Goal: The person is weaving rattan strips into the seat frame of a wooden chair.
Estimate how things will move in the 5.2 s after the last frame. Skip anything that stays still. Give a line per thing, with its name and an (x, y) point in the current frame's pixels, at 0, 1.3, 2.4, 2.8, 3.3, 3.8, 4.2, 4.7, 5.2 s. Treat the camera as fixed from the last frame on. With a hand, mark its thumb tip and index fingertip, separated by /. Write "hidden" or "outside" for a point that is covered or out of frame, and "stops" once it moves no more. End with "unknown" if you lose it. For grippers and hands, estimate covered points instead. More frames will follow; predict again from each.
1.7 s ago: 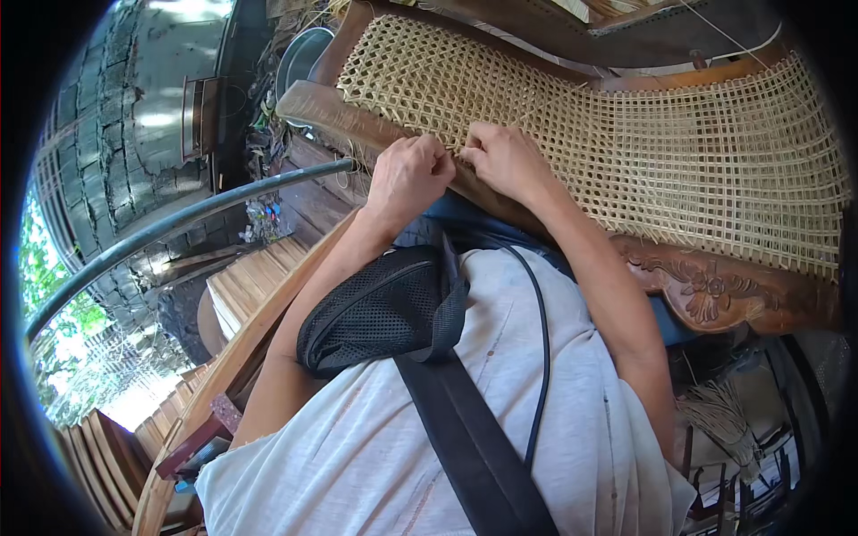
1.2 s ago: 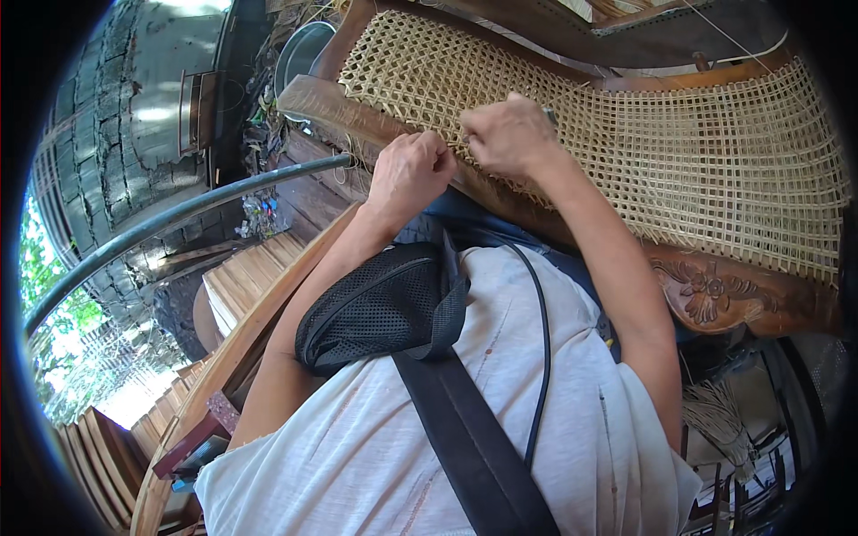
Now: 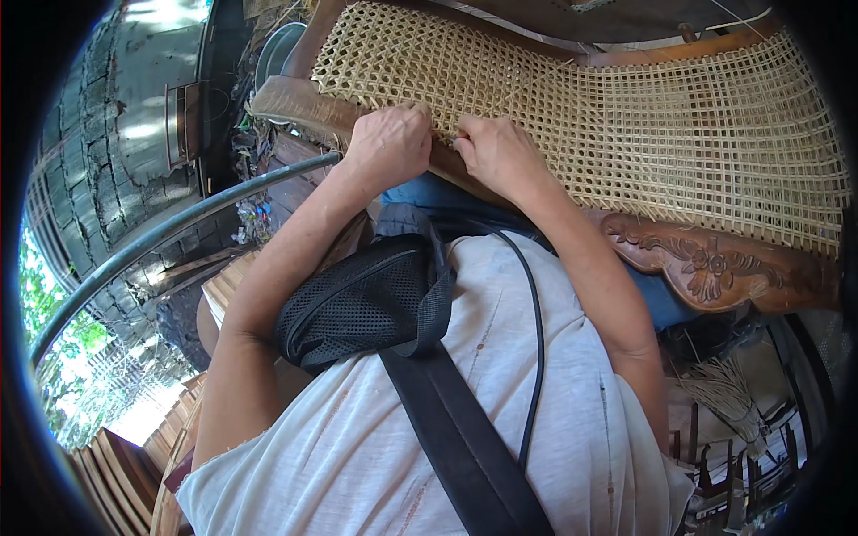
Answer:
left hand: (422, 133)/(415, 131) (423, 130)/(418, 129) (426, 138)/(420, 134) (428, 136)/(421, 132) (424, 138)/(419, 134) (435, 139)/(427, 135) (436, 144)/(425, 140) (435, 147)/(425, 143) (435, 149)/(425, 149)
right hand: (462, 141)/(467, 138) (472, 140)/(481, 139) (464, 134)/(472, 135) (466, 137)/(475, 139) (464, 137)/(475, 135) (458, 137)/(471, 134) (460, 128)/(474, 123) (455, 126)/(470, 119) (456, 120)/(459, 119)

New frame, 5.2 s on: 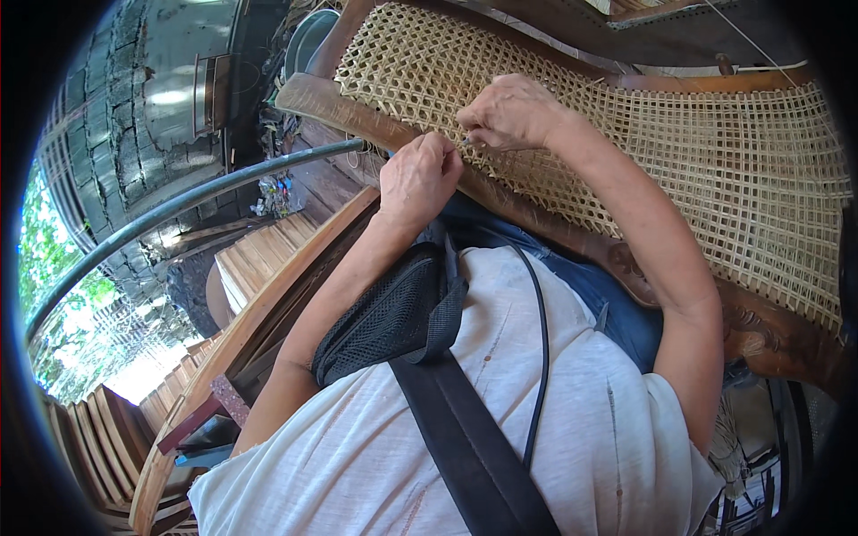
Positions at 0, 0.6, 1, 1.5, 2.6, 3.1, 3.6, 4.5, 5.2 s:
small metal weaving tool: (476, 142) (478, 136) (506, 116) (490, 113) (502, 114) (505, 114) (501, 109) (486, 105) (472, 130)

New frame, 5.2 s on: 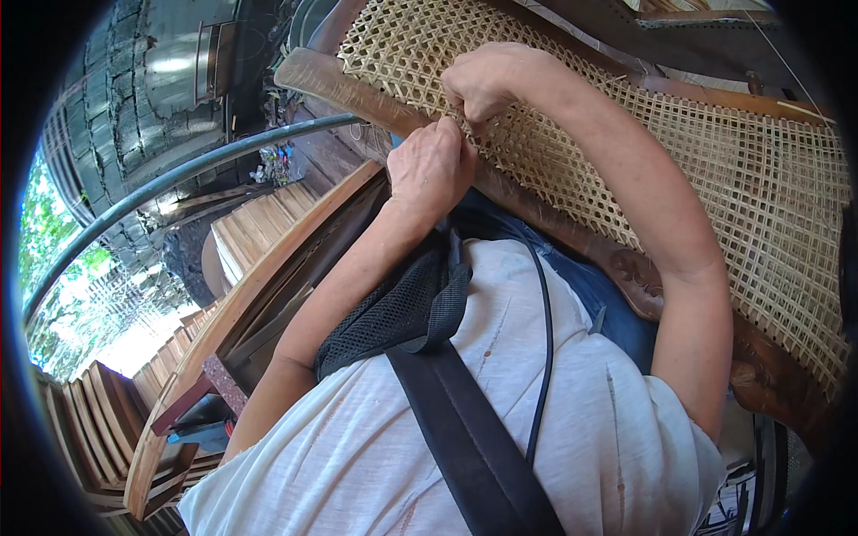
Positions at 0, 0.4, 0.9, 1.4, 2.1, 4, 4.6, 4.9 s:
thin rattan strip: (460, 122) (463, 131) (460, 131) (467, 130) (485, 122) (495, 116) (444, 145) (467, 132)
small metal weaving tool: (484, 116) (475, 129) (502, 96) (477, 127) hidden hidden (533, 115) (593, 92)
left hand: (464, 144)/(450, 143) (462, 143)/(449, 139) (463, 144)/(452, 143) (467, 137)/(453, 136) (452, 145)/(442, 137) (473, 124)/(463, 115) (411, 177)/(401, 183) (431, 158)/(417, 152)
right hand: (488, 128)/(479, 112) (487, 131)/(492, 117) (477, 115)/(478, 113) (490, 132)/(500, 116) (549, 86)/(575, 103) (529, 114)/(546, 119) (511, 99)/(509, 122) (573, 77)/(574, 104)

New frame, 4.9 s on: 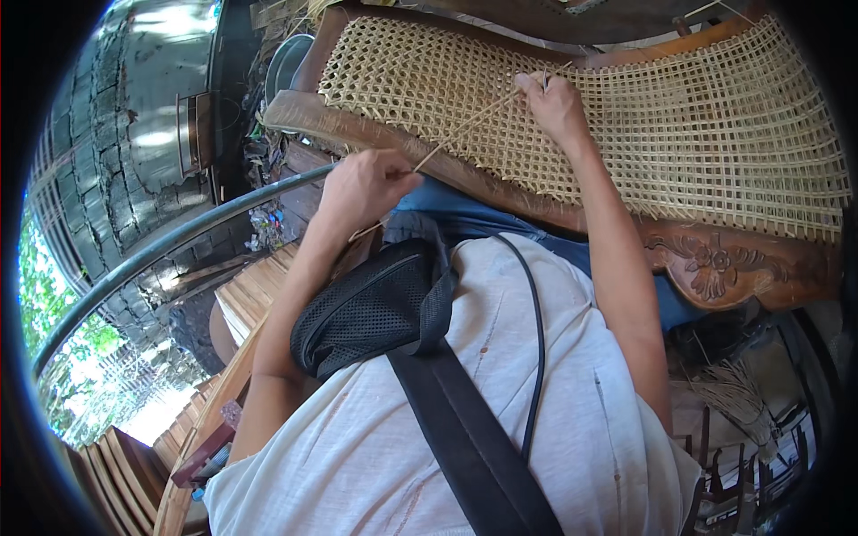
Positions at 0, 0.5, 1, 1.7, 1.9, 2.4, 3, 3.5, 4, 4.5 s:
thin rattan strip: (442, 145) (437, 147) (433, 150) (434, 148) (433, 154) (479, 122) (437, 151) (432, 152) (469, 115) (478, 119)
small metal weaving tool: (544, 83) (509, 103) (472, 126) (470, 125) hidden hidden hidden (480, 120) (481, 118) hidden
left hand: (415, 172)/(401, 171) (464, 101)/(458, 102) (448, 114)/(432, 114) (447, 112)/(433, 113) (459, 124)/(442, 119) (456, 131)/(444, 129) (505, 80)/(500, 89) (454, 112)/(441, 112) (470, 110)/(449, 112) (466, 118)/(454, 118)
right hand: (523, 75)/(531, 100) (506, 109)/(529, 116) (486, 128)/(490, 126) (491, 124)/(486, 116) (477, 125)/(487, 117) (510, 98)/(536, 111) (542, 63)/(571, 77) (502, 117)/(496, 115) (498, 112)/(492, 108) (487, 117)/(503, 115)

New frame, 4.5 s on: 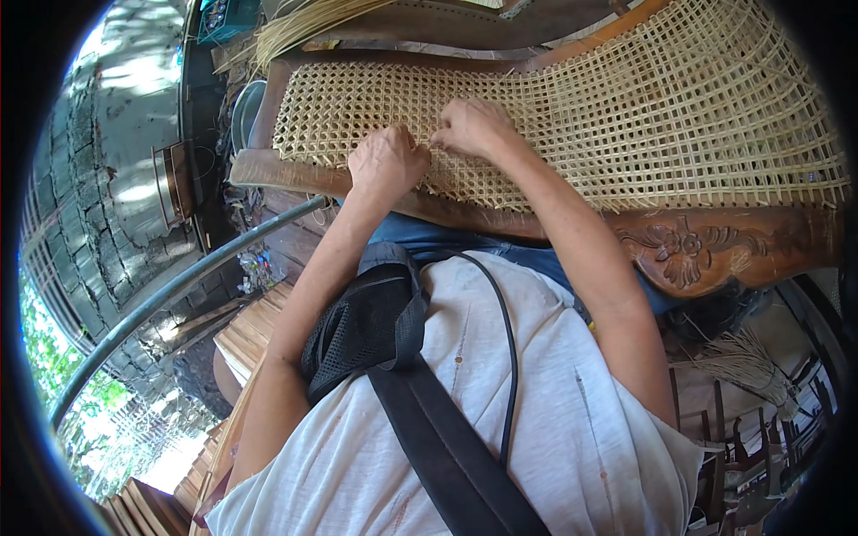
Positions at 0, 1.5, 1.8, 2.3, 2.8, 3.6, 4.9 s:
thin rattan strip: (429, 145) (370, 213) (373, 208) (378, 197) (437, 137) (383, 190) (389, 184)
small metal weaving tool: hidden (432, 144) (425, 147) (449, 143) (447, 140) (445, 134) (504, 130)
left hand: (415, 147)/(405, 148) (405, 135)/(388, 146) (405, 139)/(388, 145) (415, 144)/(394, 146) (414, 152)/(402, 151) (423, 129)/(414, 132) (443, 118)/(445, 115)
right hand: (438, 140)/(454, 135) (449, 142)/(443, 136) (434, 138)/(432, 134) (432, 143)/(436, 143) (460, 123)/(479, 129) (461, 132)/(463, 135) (468, 89)/(469, 103)

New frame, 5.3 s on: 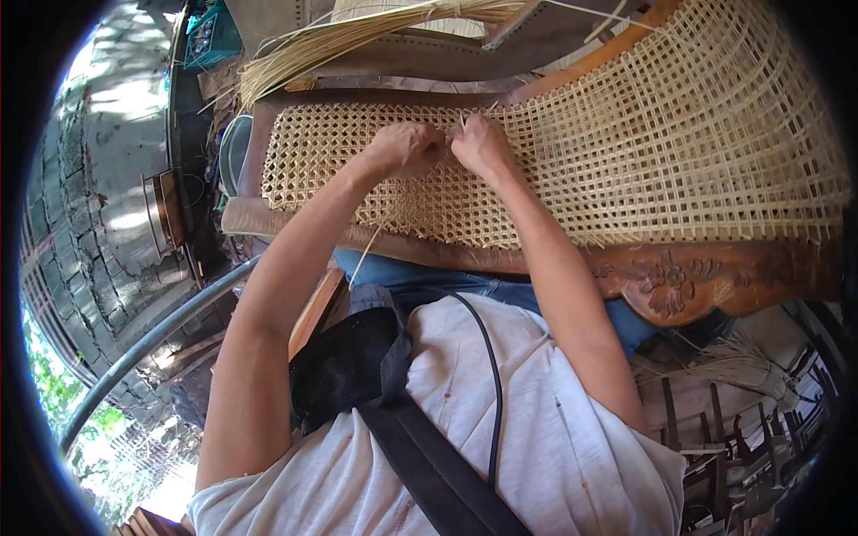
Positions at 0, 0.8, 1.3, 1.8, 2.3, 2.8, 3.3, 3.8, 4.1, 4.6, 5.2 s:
thin rattan strip: (378, 229) (379, 227) (383, 224) (379, 226) (437, 159) (443, 149) (378, 231) (378, 232) (376, 232) (436, 159) (472, 111)
small metal weaving tool: (464, 122) (476, 165) (451, 165) (426, 165) hidden hidden hidden hidden hidden hidden hidden
left hand: (443, 148)/(437, 147) (426, 145)/(413, 147) (415, 163)/(399, 166) (409, 161)/(398, 163) (421, 165)/(413, 162) (416, 175)/(412, 183) (428, 123)/(419, 125) (422, 155)/(407, 157) (416, 155)/(406, 159) (430, 160)/(417, 159) (434, 150)/(427, 147)
right hand: (457, 130)/(465, 143) (478, 173)/(489, 172) (440, 157)/(433, 157) (435, 165)/(435, 149) (461, 134)/(474, 134) (471, 101)/(478, 104) (461, 132)/(475, 133) (447, 152)/(444, 148) (441, 145)/(438, 140) (448, 150)/(457, 146) (513, 80)/(520, 76)

